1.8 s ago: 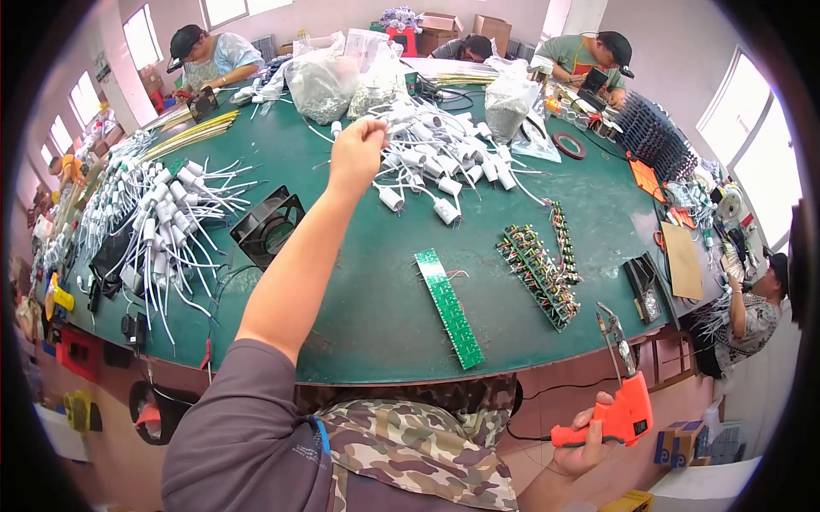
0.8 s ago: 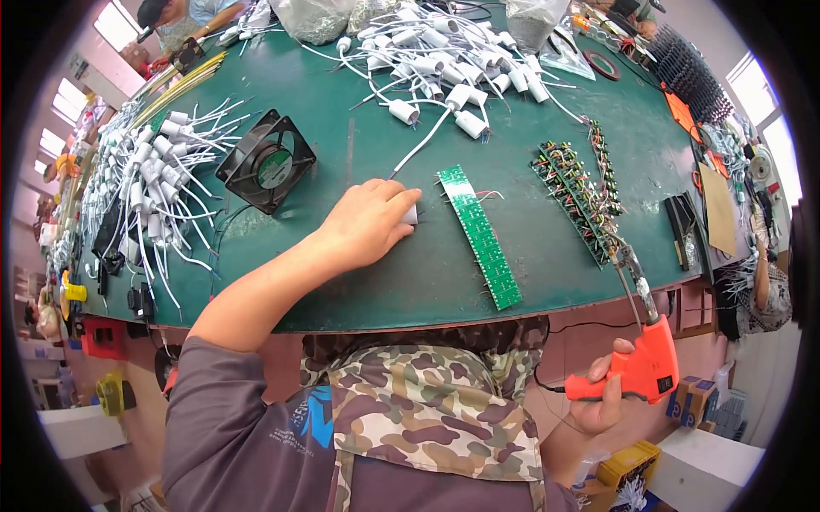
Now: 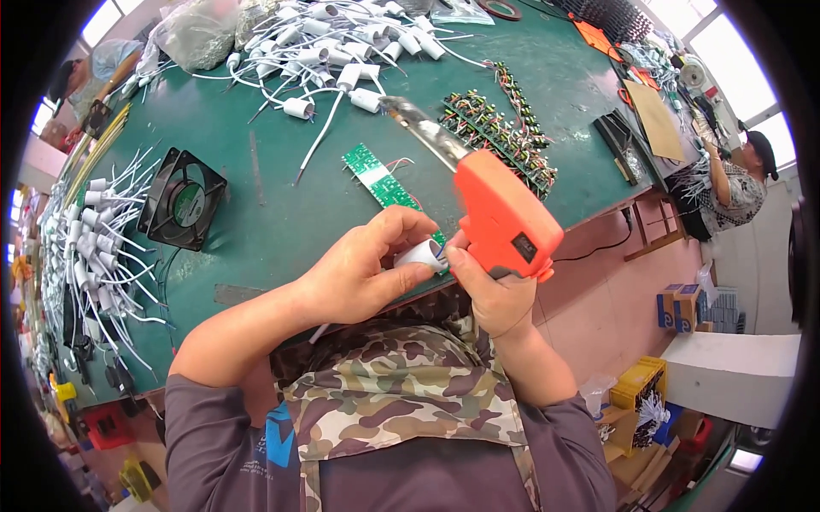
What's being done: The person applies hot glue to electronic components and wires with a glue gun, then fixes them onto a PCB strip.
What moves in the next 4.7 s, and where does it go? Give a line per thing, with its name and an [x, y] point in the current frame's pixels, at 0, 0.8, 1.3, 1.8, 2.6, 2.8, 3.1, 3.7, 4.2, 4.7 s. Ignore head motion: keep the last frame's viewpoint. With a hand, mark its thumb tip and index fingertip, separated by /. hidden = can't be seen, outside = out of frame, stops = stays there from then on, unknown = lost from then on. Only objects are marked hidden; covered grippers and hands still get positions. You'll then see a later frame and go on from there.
orange gun-shaped tool: [504, 215] [481, 219] [473, 223] [519, 225] [541, 239] [520, 226] [493, 219] [453, 213] [447, 213] [463, 211]
white cylindrical housing with cable: [420, 257] [406, 252] [362, 228] [339, 171] [330, 192] [325, 183] [320, 184] [322, 184] hidden hidden
left hand: [425, 272]/[428, 230] [409, 268]/[412, 235] [373, 248]/[371, 211] [348, 183]/[348, 162] [331, 201]/[334, 178] stops
right hand: [448, 259]/[459, 226] [433, 255]/[457, 218] [425, 251]/[439, 228] [468, 258]/[479, 228] [493, 278]/[501, 232] [486, 276]/[492, 223] [465, 270]/[469, 219] [435, 257]/[438, 225] [431, 257]/[437, 221] [439, 259]/[445, 227]

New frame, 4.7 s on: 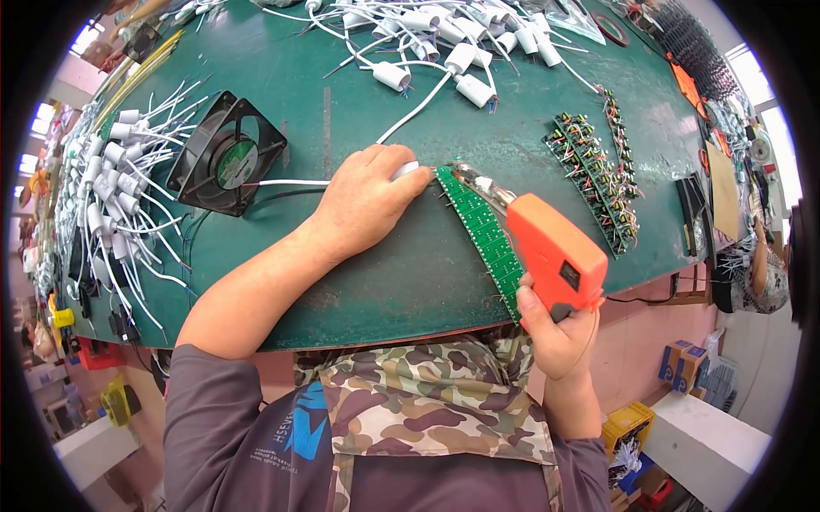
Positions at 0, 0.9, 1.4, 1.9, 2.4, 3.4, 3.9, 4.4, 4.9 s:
orange gun-shaped tool: [556, 252] [557, 260] [544, 252] [538, 251] [567, 261] [599, 287] [617, 295] [574, 284] [579, 277]
white cylindrical housing with cable: hidden [403, 170] [405, 170] [406, 170] [407, 170] [432, 156] stops
white cylindrical housing with cable: [391, 76] [391, 76] [391, 76] [391, 76] [391, 76] [397, 77] [440, 155] [413, 209] [414, 178]
right hand: [519, 295]/[532, 261] [527, 302]/[539, 257] [514, 294]/[527, 257] [510, 294]/[527, 258] [530, 302]/[547, 262] [560, 320]/[581, 278] [576, 324]/[595, 287] [535, 315]/[550, 273] [539, 304]/[557, 265]

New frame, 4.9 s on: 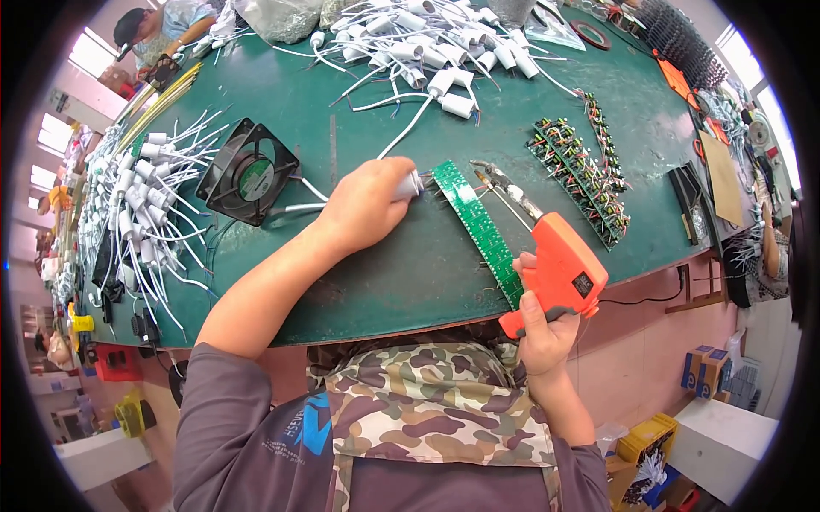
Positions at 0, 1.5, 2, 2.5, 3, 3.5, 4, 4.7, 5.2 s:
orange gun-shaped tool: [566, 266] [575, 276] [572, 275] [565, 264] [559, 260] [547, 253] [540, 252] [537, 250] [550, 252]
white cylindrical housing with cable: [407, 188] [418, 190] stops
left hand: [400, 198]/[409, 170] [429, 208]/[442, 181] [437, 201]/[443, 184] [442, 205]/[448, 189] [437, 206]/[446, 188] stops
right hand: [528, 295]/[544, 257] [537, 312]/[557, 266] [534, 313]/[552, 268] [532, 303]/[543, 266] [528, 299]/[540, 267] [520, 292]/[533, 260] [517, 292]/[531, 258] [518, 290]/[535, 251] [525, 291]/[543, 252]

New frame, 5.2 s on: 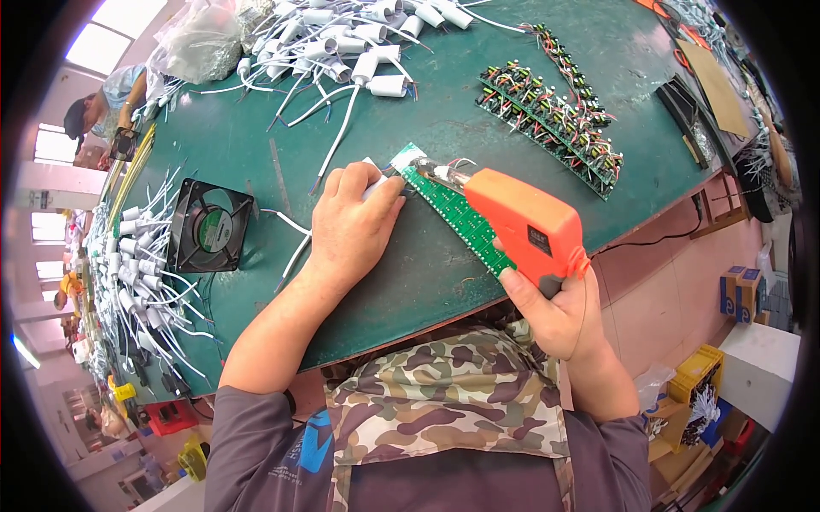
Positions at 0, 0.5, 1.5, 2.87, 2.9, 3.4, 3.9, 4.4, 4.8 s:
orange gun-shaped tool: [527, 224] [533, 227] [553, 223] [548, 226] [552, 226] [562, 233] [571, 237] [562, 233] [565, 232]
left hand: [394, 204]/[398, 183] [396, 200]/[398, 181] [397, 180]/[391, 178] [400, 179]/[396, 177] [400, 180]/[396, 178] [400, 180]/[396, 178] [399, 190]/[393, 176] [399, 181]/[394, 175] [395, 187]/[392, 176]
right hand: [506, 277]/[519, 225] [510, 279]/[522, 229] [527, 279]/[535, 227] [520, 279]/[529, 236] [522, 280]/[531, 235] [530, 285]/[539, 235] [538, 288]/[548, 237] stops

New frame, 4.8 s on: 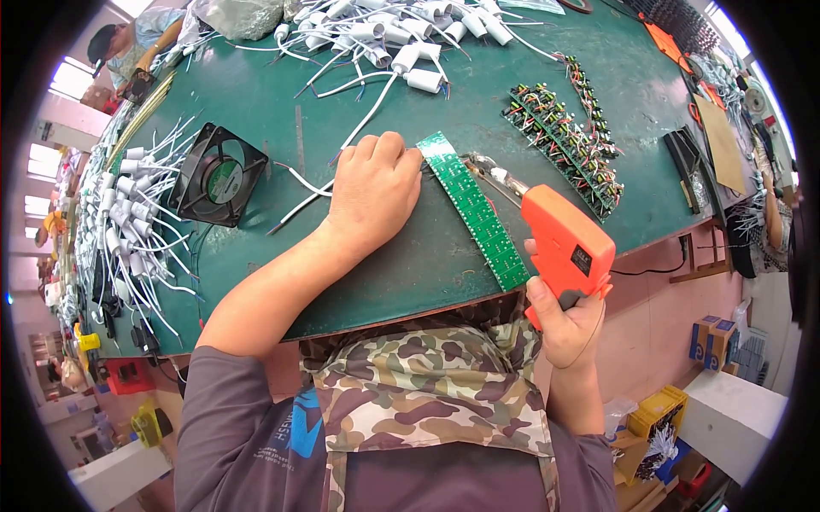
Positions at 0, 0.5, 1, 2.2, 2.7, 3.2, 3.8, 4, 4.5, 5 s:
orange gun-shaped tool: [566, 241] [565, 240] [564, 237] [534, 224] [549, 227] [568, 231] [538, 223] [537, 223] [563, 230] [573, 237]
right hand: [534, 284]/[550, 239] [531, 283]/[548, 243] [531, 282]/[546, 240] [509, 269]/[520, 233] [519, 272]/[531, 235] [534, 275]/[548, 230] [511, 267]/[525, 235] [511, 267]/[523, 235] [533, 274]/[547, 227] [538, 281]/[557, 233]

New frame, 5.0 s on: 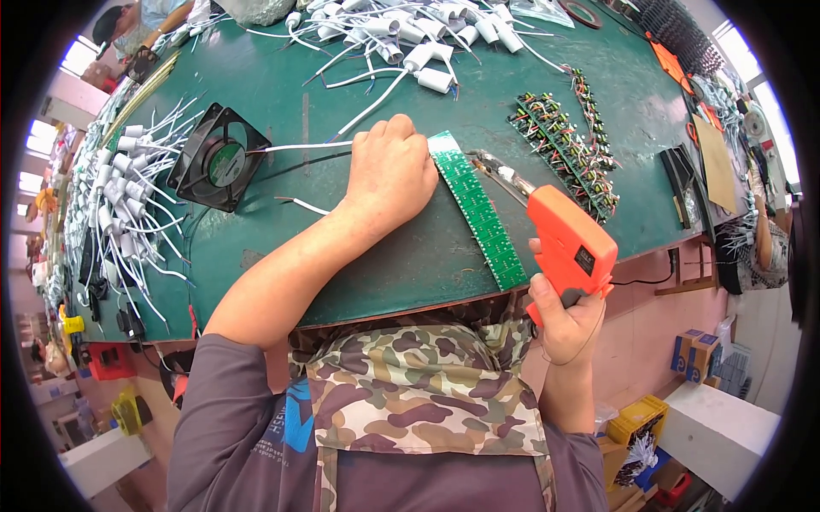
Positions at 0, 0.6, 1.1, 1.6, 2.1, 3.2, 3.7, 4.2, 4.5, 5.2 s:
orange gun-shaped tool: [570, 242] [571, 246] [580, 250] [604, 262] [628, 267] [635, 269] [640, 273] [629, 270] [614, 268] [589, 262]
white cylindrical housing with cable: hidden hidden hidden [405, 172] [425, 163] [426, 134] stops
white cylindrical housing with cable: [434, 81] [434, 81] [434, 81] [434, 81] [434, 81] [448, 82] outside hidden hidden hidden
left hand: [423, 159]/[414, 161] [419, 158]/[413, 160] [423, 158]/[416, 158] [399, 199]/[392, 161] [408, 184]/[405, 156] [423, 98]/[442, 82] [458, 0]/outside [414, 192]/[432, 174] [427, 184]/[433, 170] [435, 185]/[437, 175]
right hand: [535, 282]/[555, 237] [536, 285]/[557, 240] [543, 288]/[560, 246] [565, 294]/[585, 253] [590, 293]/[608, 257] [598, 296]/[617, 262] [602, 298]/[619, 267] [590, 295]/[612, 258] [573, 300]/[595, 259] [550, 295]/[570, 255]

